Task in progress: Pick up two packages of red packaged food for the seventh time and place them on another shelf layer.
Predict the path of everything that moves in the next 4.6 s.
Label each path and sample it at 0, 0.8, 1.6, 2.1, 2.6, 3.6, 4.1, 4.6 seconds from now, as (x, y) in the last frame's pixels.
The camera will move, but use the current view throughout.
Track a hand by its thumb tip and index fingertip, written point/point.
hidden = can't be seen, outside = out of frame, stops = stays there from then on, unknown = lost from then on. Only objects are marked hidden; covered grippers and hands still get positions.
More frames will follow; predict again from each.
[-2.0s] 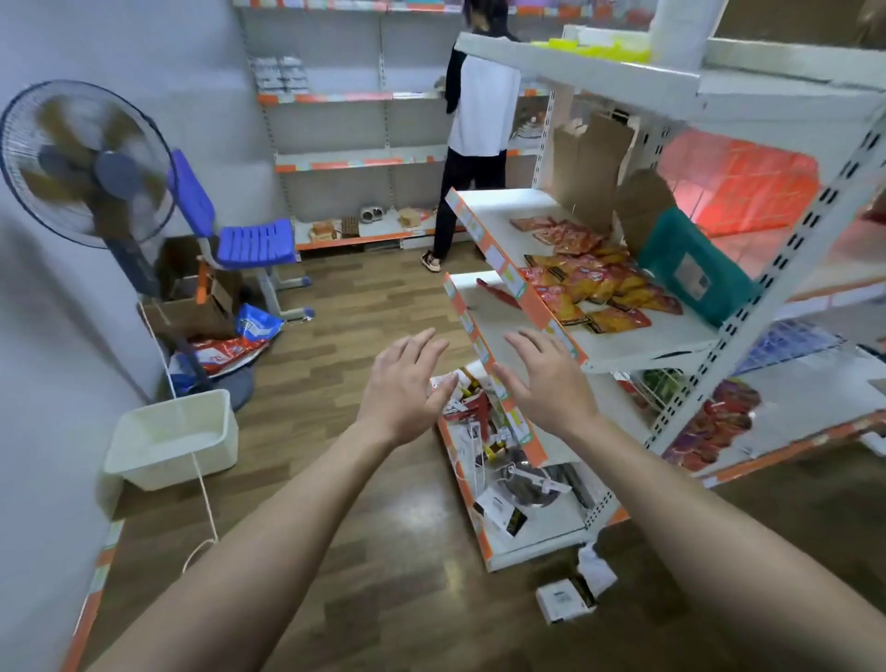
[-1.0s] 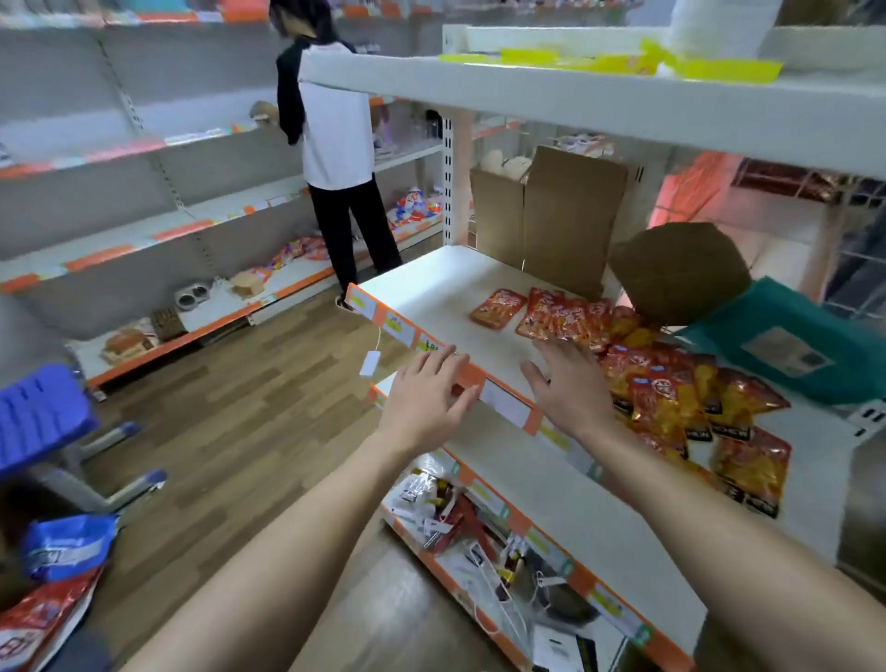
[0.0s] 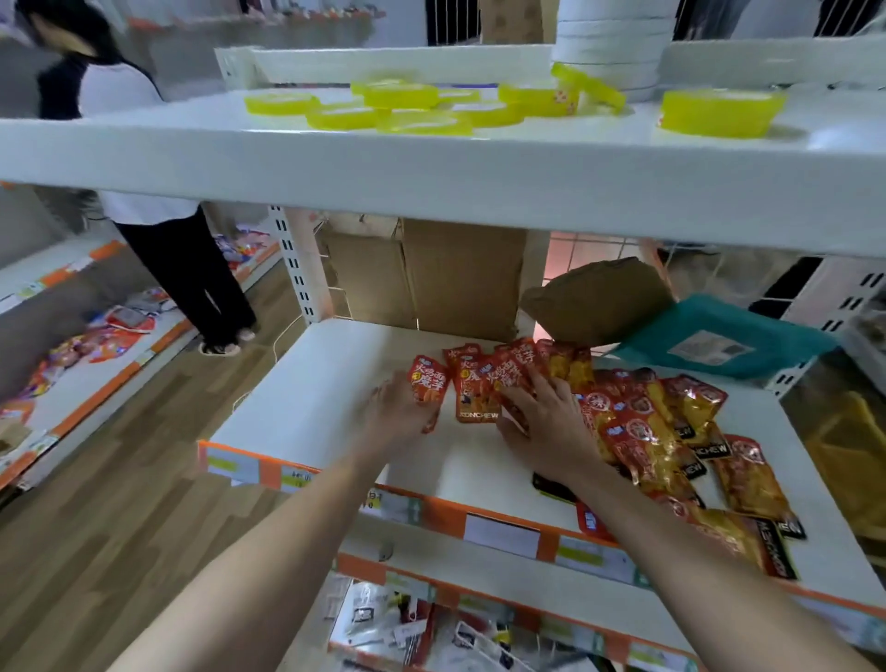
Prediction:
red snack packet: (428, 388) (455, 404) (487, 421) (833, 550) outside hidden hidden hidden
red snack packet: (512, 371) (516, 382) (561, 444) outside outside hidden hidden hidden
left hand: (447, 399)/(418, 386) (459, 431)/(446, 398) (482, 440)/(478, 402) (795, 562)/(793, 503) outside unknown
right hand: (499, 417)/(502, 385) (511, 410)/(523, 355) (559, 464)/(580, 436) outside outside unknown

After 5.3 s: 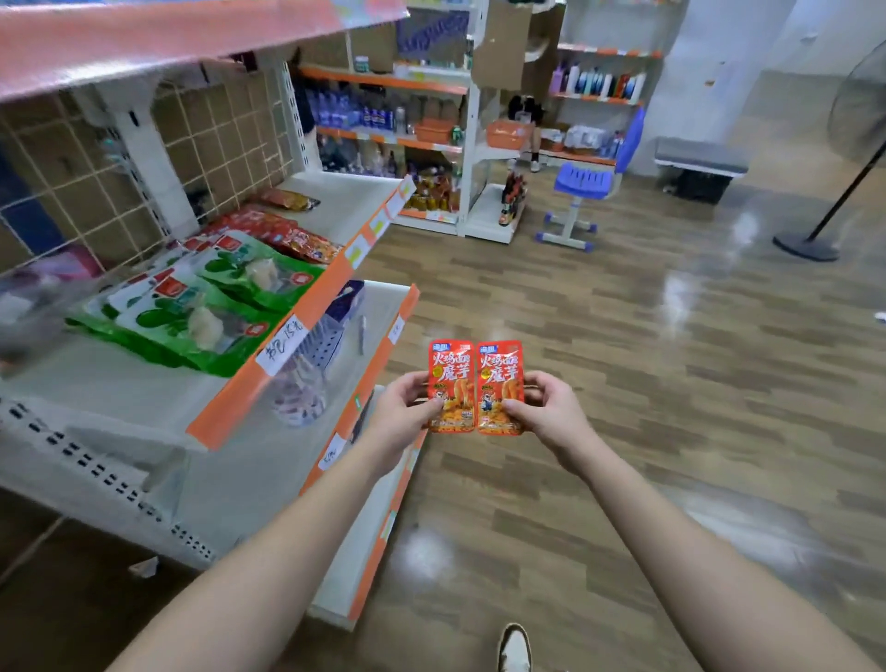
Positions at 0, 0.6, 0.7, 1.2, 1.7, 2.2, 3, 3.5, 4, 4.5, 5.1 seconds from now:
red snack packet: (451, 385) (441, 245) (426, 225) (345, 186) (302, 180) (291, 193) (284, 210) (284, 210) (283, 183) stops
red snack packet: (500, 388) (474, 238) (456, 220) (374, 179) (327, 179) (320, 174) (317, 177) (316, 180) (319, 182) (298, 210) (293, 210)
left hand: (441, 403)/(440, 380) (435, 267)/(427, 251) (420, 245)/(413, 229) (348, 203)/(323, 194) (312, 198)/(266, 161) (298, 199)/(262, 177) (303, 219)/(269, 213) (290, 214)/(262, 205) (310, 217)/(298, 218) (308, 222)/(294, 223) (307, 226)/(293, 227)
right hand: (504, 406)/(508, 387) (478, 254)/(476, 241) (459, 237)/(457, 224) (377, 198)/(372, 186) (331, 202)/(323, 191) (320, 195)/(313, 187) (318, 195)/(310, 190) (317, 198)/(307, 193) (315, 199)/(307, 187) (297, 217)/(290, 209) (292, 219)/(281, 210)

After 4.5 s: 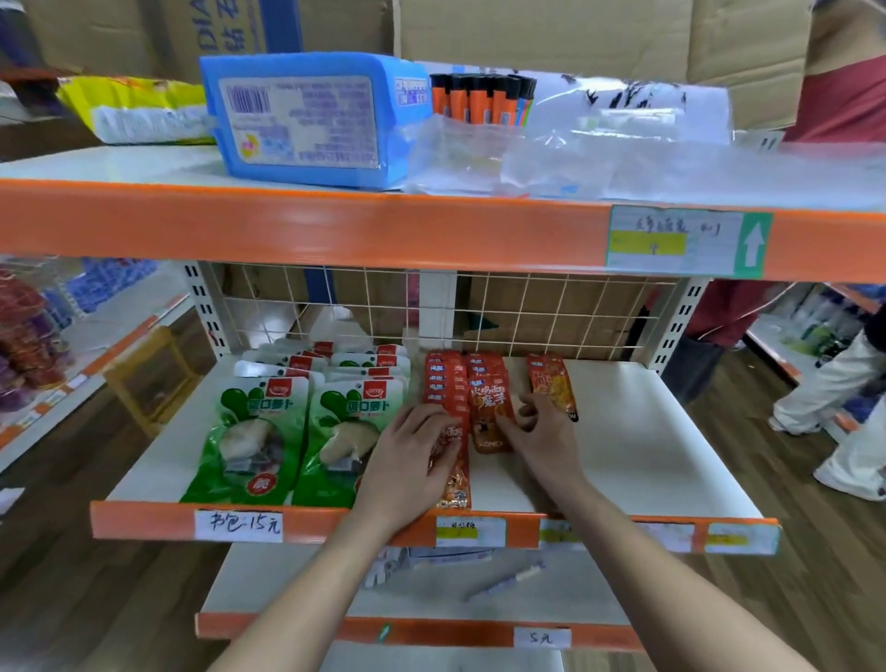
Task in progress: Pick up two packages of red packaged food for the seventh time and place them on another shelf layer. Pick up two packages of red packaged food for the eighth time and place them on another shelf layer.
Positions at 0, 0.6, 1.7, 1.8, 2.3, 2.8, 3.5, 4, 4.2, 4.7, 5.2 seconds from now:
red snack packet: (490, 413) (488, 408) (508, 426) (508, 426) hidden hidden hidden hidden hidden hidden hidden
left hand: (457, 440)/(455, 424) (454, 442)/(453, 426) (391, 490)/(373, 459) (335, 516)/(312, 475) outside outside outside outside outside outside outside
right hand: (497, 416)/(518, 399) (494, 412)/(508, 393) (442, 464)/(444, 426) (386, 485)/(386, 438) outside outside outside outside outside outside outside

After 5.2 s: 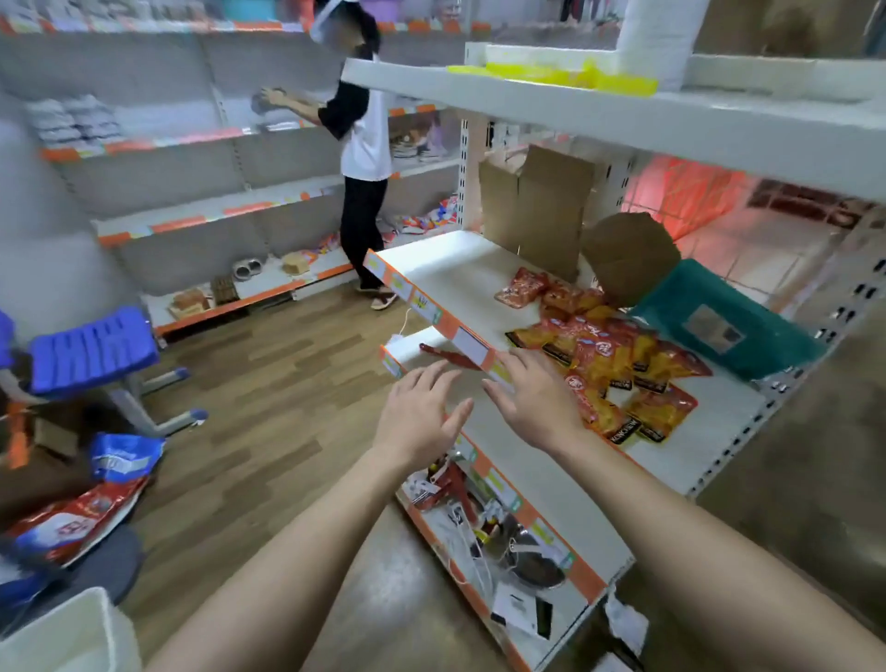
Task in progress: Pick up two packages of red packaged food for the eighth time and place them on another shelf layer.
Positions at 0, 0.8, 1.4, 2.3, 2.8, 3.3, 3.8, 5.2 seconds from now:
red snack packet: (525, 287) (525, 287) (526, 290) (511, 288) (525, 282) (675, 389) outside hidden
red snack packet: (559, 298) (559, 298) (559, 297) (560, 301) (577, 301) (699, 442) outside hidden
left hand: (469, 399)/(455, 376) (503, 302)/(507, 290) (516, 289)/(513, 281) (507, 293)/(512, 284) (518, 285)/(524, 277) (646, 384)/(677, 364) outside unknown
right hand: (487, 383)/(501, 363) (543, 301)/(554, 294) (548, 296)/(567, 289) (548, 301)/(568, 288) (551, 299)/(567, 290) (657, 433)/(698, 426) outside unknown

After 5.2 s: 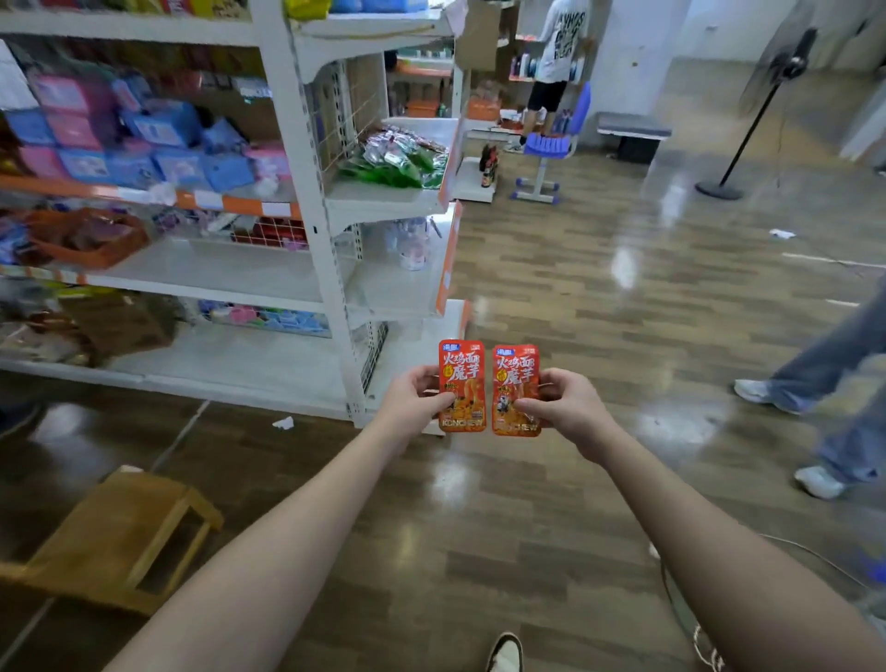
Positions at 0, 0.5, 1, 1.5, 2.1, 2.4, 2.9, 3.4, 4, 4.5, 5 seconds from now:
red snack packet: (461, 385) (529, 266) (533, 193) (537, 157) (517, 116) (494, 95) (470, 73) (477, 66) (463, 80) (457, 87) (471, 70)
red snack packet: (515, 389) (561, 279) (555, 214) (551, 177) (518, 138) (486, 123) (434, 115) (422, 123) stops
left hand: (453, 396)/(448, 374) (518, 287)/(514, 272) (525, 212)/(523, 200) (526, 180)/(522, 171) (501, 145)/(495, 138) (474, 128)/(468, 120) (437, 116)/(414, 105) (431, 120)/(412, 103) (420, 133)/(400, 120) (417, 140)/(398, 133) (427, 131)/(417, 130)
right hand: (517, 406)/(522, 388) (563, 283)/(567, 274) (557, 217)/(561, 210) (554, 178)/(556, 173) (521, 142)/(521, 135) (490, 127)/(488, 121) (440, 119)/(435, 115) (428, 126)/(424, 122) stops

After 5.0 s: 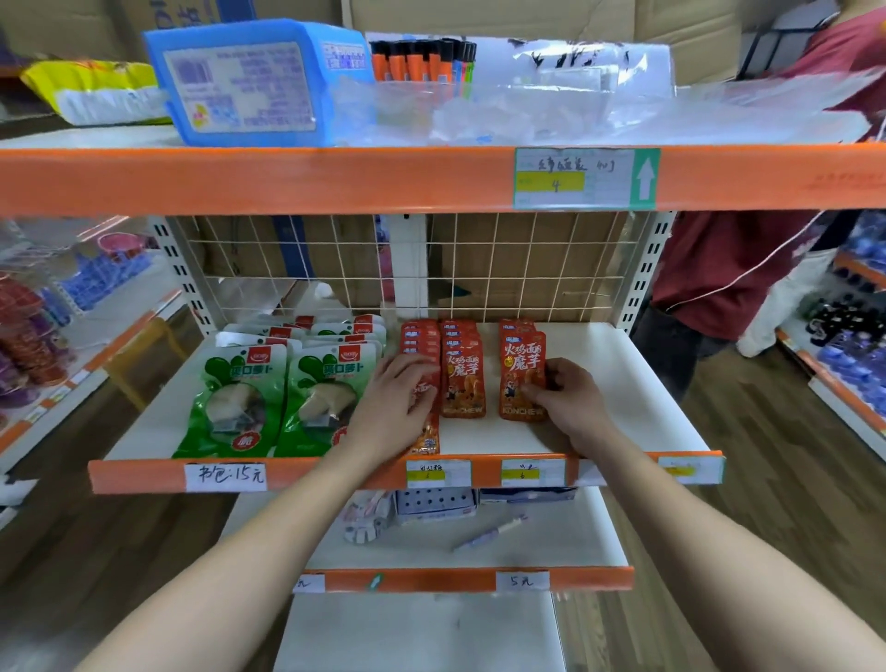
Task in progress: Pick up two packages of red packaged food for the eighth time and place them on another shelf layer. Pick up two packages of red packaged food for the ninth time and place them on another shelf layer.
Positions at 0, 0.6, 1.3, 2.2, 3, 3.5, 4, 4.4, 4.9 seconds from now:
red snack packet: (523, 376) (465, 393) (462, 387) (462, 390) (462, 390) hidden hidden hidden hidden
left hand: (432, 387)/(436, 369) (424, 401)/(427, 382) (425, 401)/(425, 381) (412, 404)/(408, 385) (56, 489)/(45, 454) outside outside outside outside
right hand: (520, 385)/(532, 370) (468, 404)/(476, 388) (450, 385)/(468, 351) (464, 391)/(474, 354) (97, 465)/(111, 419) outside outside outside outside

